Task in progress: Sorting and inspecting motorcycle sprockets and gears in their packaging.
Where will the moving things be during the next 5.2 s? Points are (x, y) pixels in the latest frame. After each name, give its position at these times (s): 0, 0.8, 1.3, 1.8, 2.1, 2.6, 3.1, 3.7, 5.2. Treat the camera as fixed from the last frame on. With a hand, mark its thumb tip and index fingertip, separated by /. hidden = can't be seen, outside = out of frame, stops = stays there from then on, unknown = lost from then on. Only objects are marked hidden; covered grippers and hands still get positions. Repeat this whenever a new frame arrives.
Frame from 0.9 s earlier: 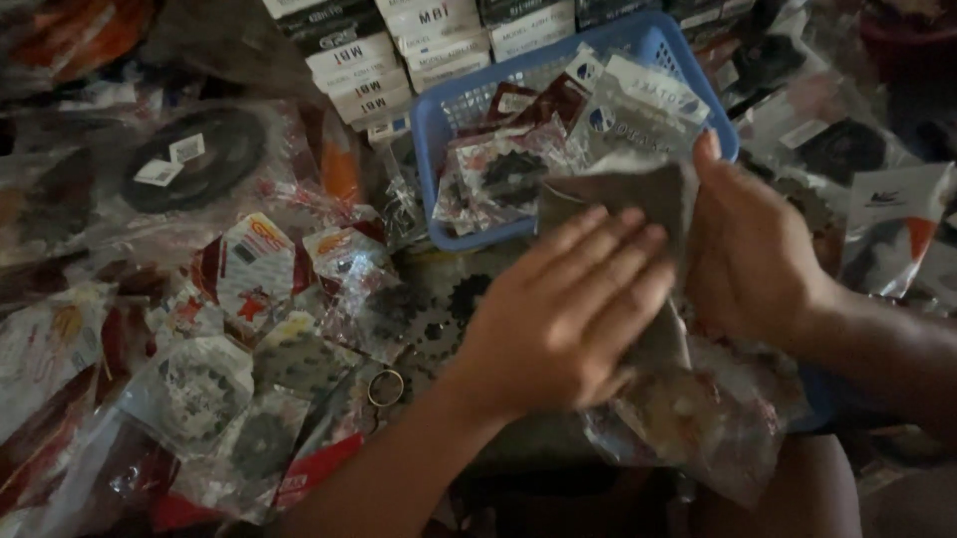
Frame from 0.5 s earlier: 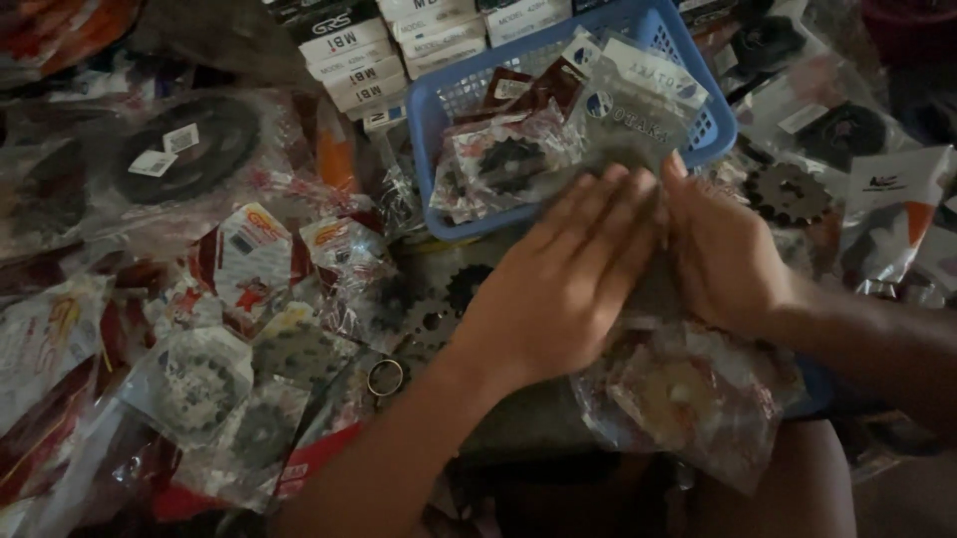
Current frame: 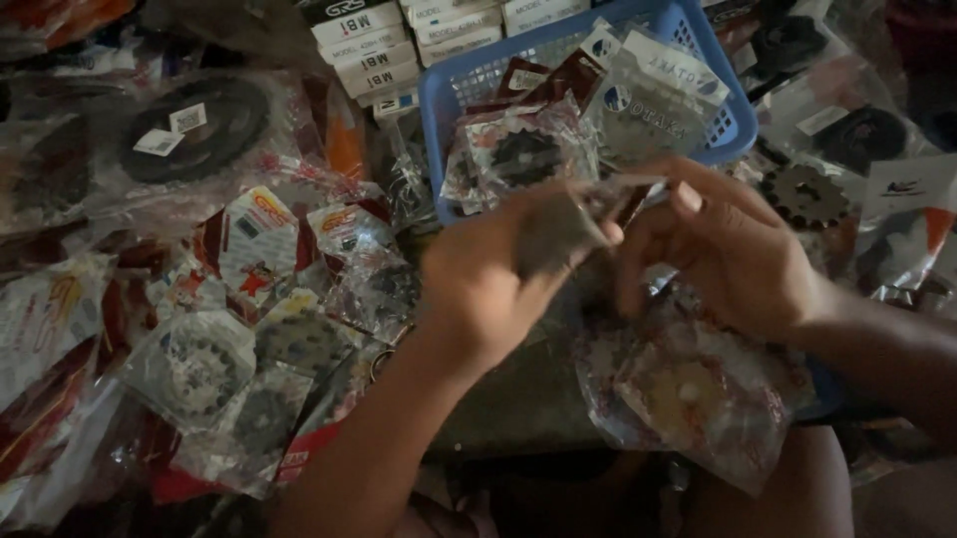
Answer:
grey-green wiping cloth: (556, 232) (527, 161) (527, 173) (614, 183) (648, 242) (607, 186) (530, 180) (303, 132) (481, 188)
dark brown Otaka sprocket packet: (621, 224) (594, 238) (604, 234) (639, 244) (648, 233) (663, 214) (531, 136) (521, 147) (521, 147)
small red-and-white sprocket packet: (353, 239) (353, 239) (353, 239) (353, 239) (353, 239) (353, 239) (353, 239) (353, 239) (588, 230)
left hand: (601, 240)/(593, 208) (561, 210)/(566, 223) (577, 195)/(531, 158) (639, 254)/(662, 211) (682, 309)/(639, 165) (641, 255)/(666, 202) (510, 142)/(519, 144) (312, 159)/(305, 191) (465, 219)/(478, 188)
right hand: (674, 198)/(615, 199) (644, 216)/(675, 217) (660, 185)/(647, 205) (696, 149)/(664, 181) (688, 160)/(645, 175) (689, 170)/(646, 169) (659, 199)/(587, 199) (637, 230)/(579, 246) (628, 259)/(613, 263)

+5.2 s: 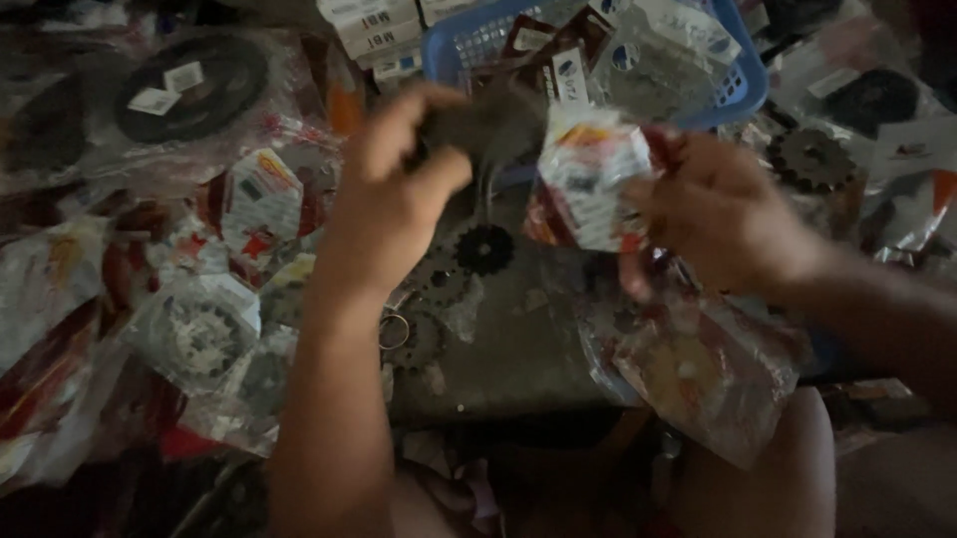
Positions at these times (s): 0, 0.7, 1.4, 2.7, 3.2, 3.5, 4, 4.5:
grey-green wiping cloth: (486, 127) (495, 104) (638, 145) (481, 109) (674, 181) (635, 194) (634, 147) (558, 121)
small red-and-white sprocket packet: (591, 182) (587, 269) (639, 236) (594, 182) (610, 189) (621, 193) (640, 201) (601, 123)
left hand: (469, 159)/(483, 129) (475, 117)/(479, 91) (632, 218)/(642, 170) (534, 128)/(484, 88) (656, 192)/(672, 119) (643, 245)/(633, 106) (602, 184)/(603, 135) (571, 133)/(540, 138)
right hand: (634, 201)/(618, 206) (617, 258)/(586, 241) (681, 149)/(621, 161) (642, 155)/(634, 173) (676, 160)/(630, 140) (654, 178)/(630, 169) (687, 111)/(658, 153) (681, 124)/(646, 166)

